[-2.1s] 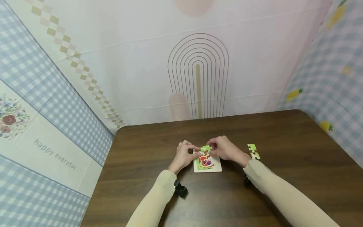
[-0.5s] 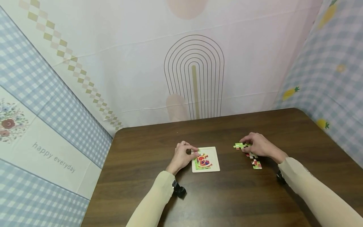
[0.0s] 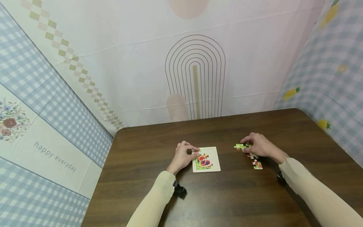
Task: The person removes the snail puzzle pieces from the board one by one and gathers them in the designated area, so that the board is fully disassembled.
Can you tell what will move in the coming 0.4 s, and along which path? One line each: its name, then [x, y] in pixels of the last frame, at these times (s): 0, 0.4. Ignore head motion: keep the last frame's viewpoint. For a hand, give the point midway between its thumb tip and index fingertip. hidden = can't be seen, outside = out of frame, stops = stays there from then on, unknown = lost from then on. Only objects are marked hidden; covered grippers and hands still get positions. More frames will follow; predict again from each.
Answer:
right hand: [242, 147] [234, 145]

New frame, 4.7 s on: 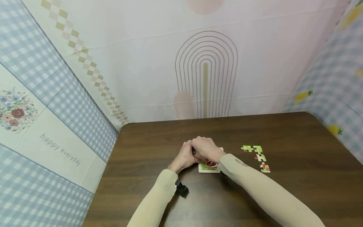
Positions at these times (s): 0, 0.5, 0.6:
green and pink puzzle corner piece: [199, 151] [202, 150] [206, 150]
right hand: [197, 152] [203, 151] [207, 149]

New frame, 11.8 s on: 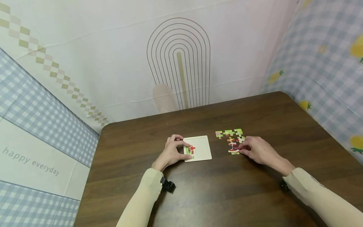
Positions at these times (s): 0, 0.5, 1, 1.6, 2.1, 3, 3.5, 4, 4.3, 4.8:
right hand: [240, 151] [240, 151] [242, 137] [213, 146] [197, 149] [194, 147] [195, 147] [196, 147] [196, 148] [198, 145]

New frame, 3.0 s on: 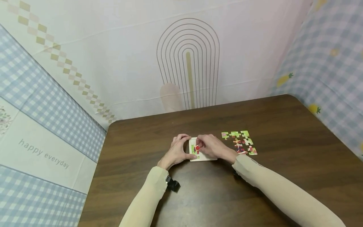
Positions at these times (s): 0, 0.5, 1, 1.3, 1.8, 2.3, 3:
red and green puzzle edge piece: [196, 148] [196, 148] [196, 149] [196, 148] [199, 144] [221, 141] [227, 144]
right hand: [199, 147] [200, 147] [201, 147] [201, 148] [204, 145] [226, 143] [232, 145]

